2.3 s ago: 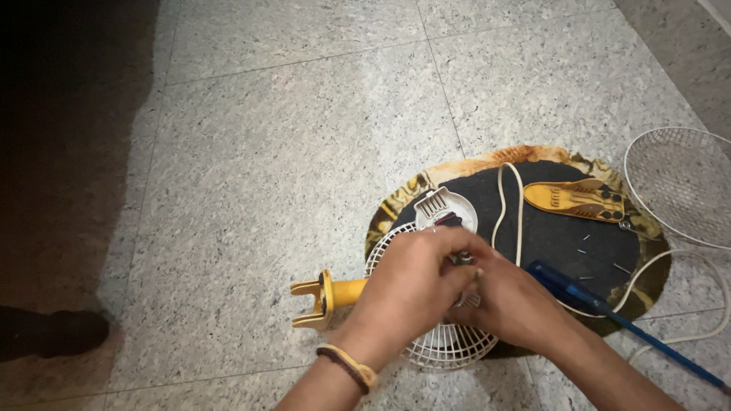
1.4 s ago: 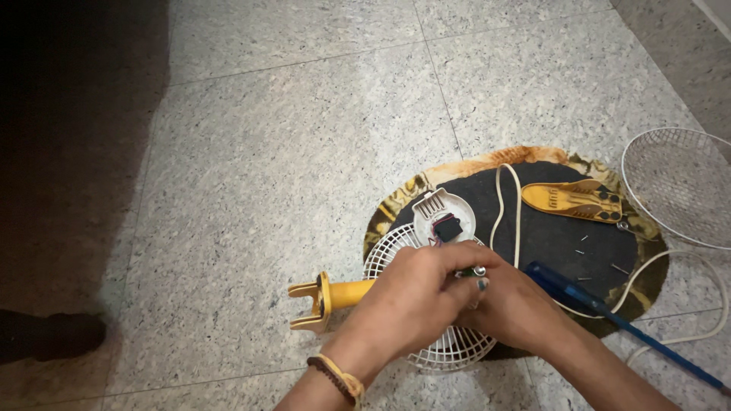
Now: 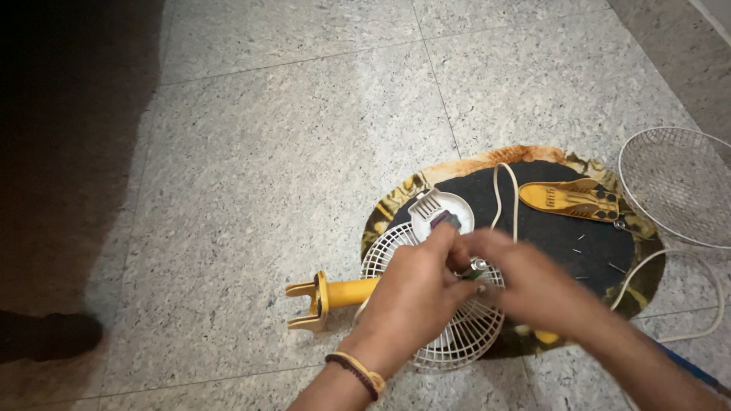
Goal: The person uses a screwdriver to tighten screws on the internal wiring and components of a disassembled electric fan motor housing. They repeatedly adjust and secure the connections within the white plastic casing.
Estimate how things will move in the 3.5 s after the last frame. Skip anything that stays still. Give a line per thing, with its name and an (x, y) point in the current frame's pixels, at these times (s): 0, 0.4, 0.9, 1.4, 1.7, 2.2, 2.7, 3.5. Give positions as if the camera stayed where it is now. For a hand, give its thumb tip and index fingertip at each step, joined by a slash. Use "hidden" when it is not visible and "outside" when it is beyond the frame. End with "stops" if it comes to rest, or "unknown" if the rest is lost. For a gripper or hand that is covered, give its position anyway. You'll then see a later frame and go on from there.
left hand: (480, 286)/(459, 263) (487, 298)/(452, 271) (467, 298)/(470, 278) (468, 298)/(464, 277) (478, 297)/(464, 273) (477, 298)/(471, 270) (474, 295)/(462, 275) (467, 292)/(460, 270)
right hand: (456, 290)/(442, 253) (464, 260)/(493, 263) (492, 273)/(460, 261) (503, 280)/(461, 265) (482, 275)/(511, 263) (483, 279)/(497, 266) (477, 277)/(438, 258) (467, 291)/(466, 264)

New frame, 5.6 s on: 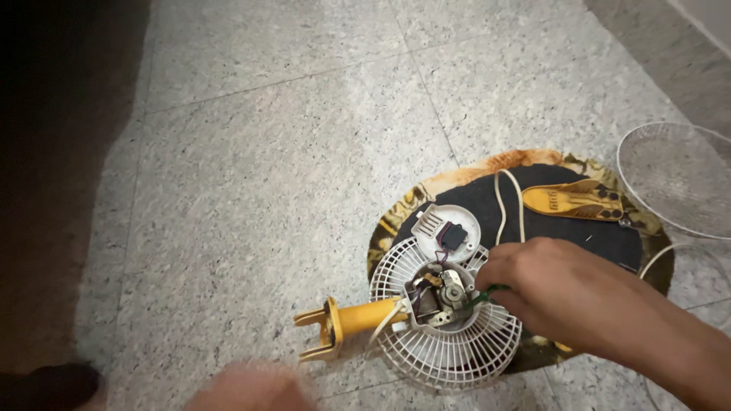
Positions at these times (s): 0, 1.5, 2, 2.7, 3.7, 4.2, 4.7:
small green screwdriver: (484, 295) (459, 292) (454, 271) (461, 273) (456, 285) (453, 291) (447, 263)
left hand: (362, 388)/(342, 382) (458, 323)/(458, 274) (465, 299)/(451, 275) (467, 274)/(477, 237) (447, 259)/(441, 258) (439, 262)/(457, 253) (470, 268)/(457, 259)
right hand: (502, 306)/(482, 292) (457, 309)/(441, 277) (485, 290)/(447, 248) (496, 261)/(489, 251) (441, 335)/(436, 255) (446, 334)/(444, 253) (443, 340)/(445, 254)

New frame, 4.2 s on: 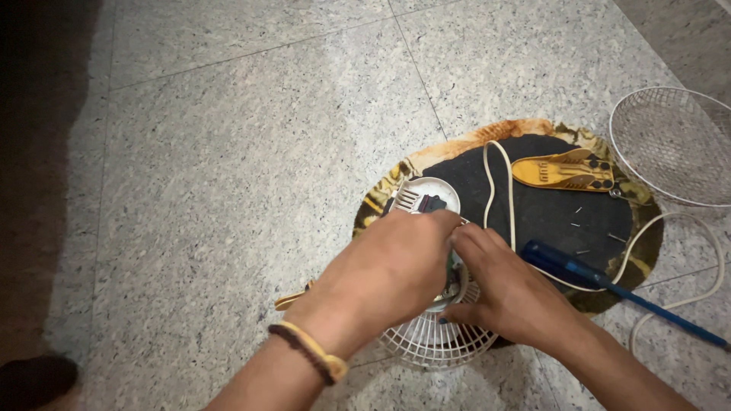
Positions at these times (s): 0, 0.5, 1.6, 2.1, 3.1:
small green screwdriver: (449, 274) (442, 246) hidden (462, 252) (452, 245)
left hand: (434, 244)/(453, 234) (467, 250)/(453, 241) (453, 253)/(478, 238) (486, 252)/(461, 242) (467, 247)/(457, 231)
right hand: (441, 318)/(439, 234) (439, 324)/(440, 235) (442, 324)/(443, 244) (439, 324)/(451, 241) (451, 326)/(455, 263)

